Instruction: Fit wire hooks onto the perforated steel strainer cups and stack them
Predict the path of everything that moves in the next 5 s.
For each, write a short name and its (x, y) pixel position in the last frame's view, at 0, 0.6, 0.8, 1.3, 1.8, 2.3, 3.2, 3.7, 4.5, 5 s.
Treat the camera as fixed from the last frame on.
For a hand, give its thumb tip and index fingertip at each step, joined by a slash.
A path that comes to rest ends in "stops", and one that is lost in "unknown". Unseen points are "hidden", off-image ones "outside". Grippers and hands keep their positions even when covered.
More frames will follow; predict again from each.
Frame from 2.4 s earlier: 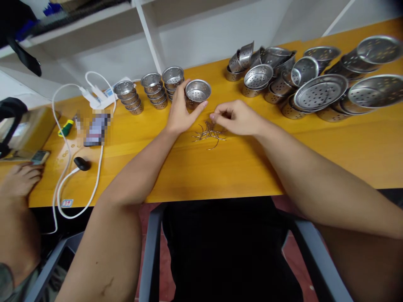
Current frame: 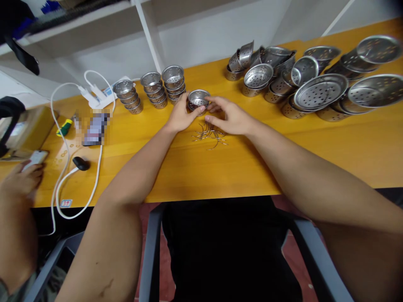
small perforated steel cup: (258, 77) (258, 77) (258, 77) (259, 75) (253, 78) (218, 80) (206, 92) (203, 94) (204, 96) (199, 88)
small perforated steel cup: (251, 90) (251, 90) (251, 90) (238, 90) (224, 91) (209, 91) (207, 117) stops
right hand: (203, 120)/(197, 100) (201, 121)/(196, 102) (201, 121)/(196, 103) (228, 97)/(240, 77) (227, 101)/(237, 80) (204, 116)/(205, 88) (206, 112)/(204, 110) (205, 114)/(205, 110) (214, 110)/(214, 107) (233, 81)/(231, 86)

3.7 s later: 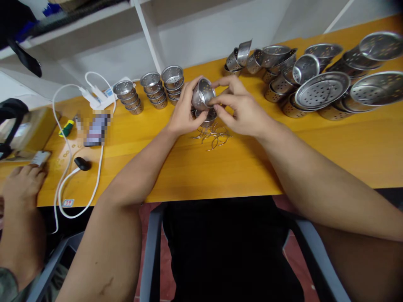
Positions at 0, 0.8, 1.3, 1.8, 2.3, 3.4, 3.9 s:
small perforated steel cup: (194, 101) (194, 101) (194, 101) (194, 101) (194, 101) (200, 98) (195, 93)
small perforated steel cup: (202, 94) (203, 95) (198, 88) (181, 84) (189, 91) (201, 88) (199, 85)
small perforated steel cup: (207, 118) (207, 118) (207, 118) (207, 118) (207, 118) (223, 96) (211, 98)
left hand: (209, 111)/(203, 74) (206, 112)/(208, 77) (199, 103)/(198, 68) (186, 94)/(169, 62) (193, 102)/(182, 74) (202, 106)/(195, 76) (208, 110)/(208, 91)
right hand: (205, 114)/(204, 109) (213, 110)/(213, 107) (232, 80)/(230, 85) (222, 110)/(225, 109) (218, 107)/(220, 106) (214, 103)/(221, 107) (208, 110)/(209, 104)

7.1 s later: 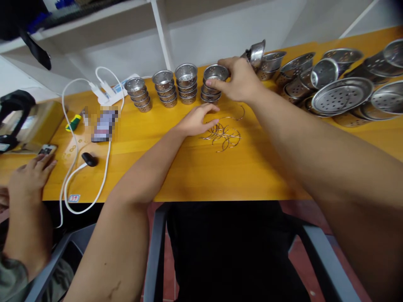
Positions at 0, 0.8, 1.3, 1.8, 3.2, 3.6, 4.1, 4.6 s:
small perforated steel cup: (257, 54) (257, 50) (257, 48) (227, 76) (211, 115) (211, 115) (195, 104) (192, 103)
small perforated steel cup: (245, 61) (245, 61) (239, 62) (210, 92) (203, 121) (203, 121) (191, 116) (189, 114)
left hand: (217, 121)/(219, 111) (211, 119)/(215, 111) (213, 119)/(215, 112) (208, 93)/(211, 82) (217, 129)/(211, 100) (217, 130)/(213, 101) (205, 117)/(195, 93) (202, 114)/(194, 91)

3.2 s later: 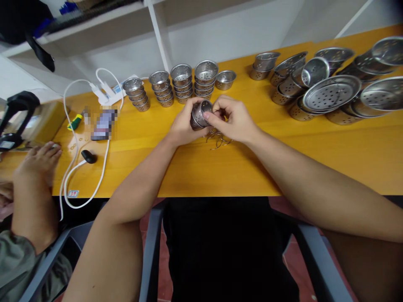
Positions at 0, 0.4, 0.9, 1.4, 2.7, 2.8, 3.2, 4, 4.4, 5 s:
small perforated steel cup: (203, 113) (203, 114) (189, 104) (186, 103) (221, 90) (226, 84) (227, 102) stops
small perforated steel cup: (196, 119) (196, 120) (185, 114) (182, 112) (186, 113) (187, 112) (189, 108) (197, 112) (201, 113) (185, 105)
left hand: (212, 128)/(206, 99) (211, 128)/(208, 101) (200, 116)/(191, 93) (197, 113)/(189, 91) (197, 118)/(190, 95) (200, 122)/(187, 92) (200, 121)/(187, 91) (206, 123)/(200, 103) (206, 124)/(202, 100) (196, 112)/(183, 91)
right hand: (199, 116)/(215, 119) (198, 124)/(216, 120) (199, 133)/(213, 128) (205, 119)/(210, 114) (216, 98)/(220, 99) (219, 99)/(224, 97) (228, 114)/(230, 111) (195, 122)/(203, 124) (194, 113)/(214, 119) (195, 134)/(207, 130)

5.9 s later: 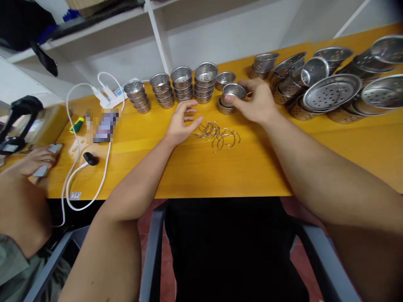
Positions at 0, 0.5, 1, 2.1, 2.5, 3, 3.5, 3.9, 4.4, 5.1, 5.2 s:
small perforated steel cup: (225, 80) (225, 80) (224, 80) (197, 115) (198, 113) (197, 116) (202, 117) (188, 109) (196, 109) (230, 88) (230, 87)
left hand: (199, 119)/(197, 105) (202, 120)/(198, 107) (198, 120)/(197, 107) (207, 128)/(200, 105) (207, 128)/(200, 103) (207, 127)/(201, 105) (210, 128)/(206, 107) (201, 118)/(187, 98) (207, 126)/(197, 95) (201, 120)/(196, 103) (201, 120)/(197, 103)
right hand: (226, 101)/(232, 88) (218, 104)/(228, 93) (231, 89)/(226, 85) (198, 129)/(195, 122) (194, 133)/(189, 110) (195, 122)/(197, 118) (193, 116)/(217, 123) (202, 117)/(218, 123) (197, 123)/(203, 96) (220, 93)/(231, 84) (220, 93)/(230, 85)

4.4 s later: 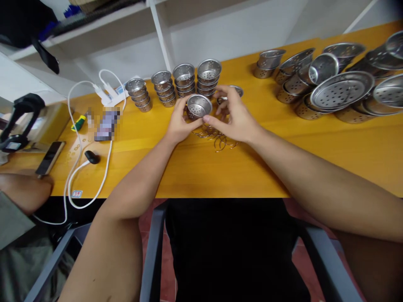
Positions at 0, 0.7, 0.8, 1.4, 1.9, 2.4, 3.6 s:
small perforated steel cup: (198, 107) (234, 86) (234, 86) (238, 80) (234, 76) stops
small perforated steel cup: (270, 58) (270, 58) (270, 58) (270, 58) (260, 54) (245, 48) (203, 115)
left hand: (209, 125)/(199, 93) (203, 119)/(198, 101) (202, 119)/(199, 102) (202, 120)/(199, 105) (201, 120)/(198, 106) (204, 121)/(197, 98) (211, 130)/(206, 106)
right hand: (199, 122)/(205, 94) (223, 91)/(235, 82) (223, 92)/(233, 83) (229, 90)/(241, 69) unknown

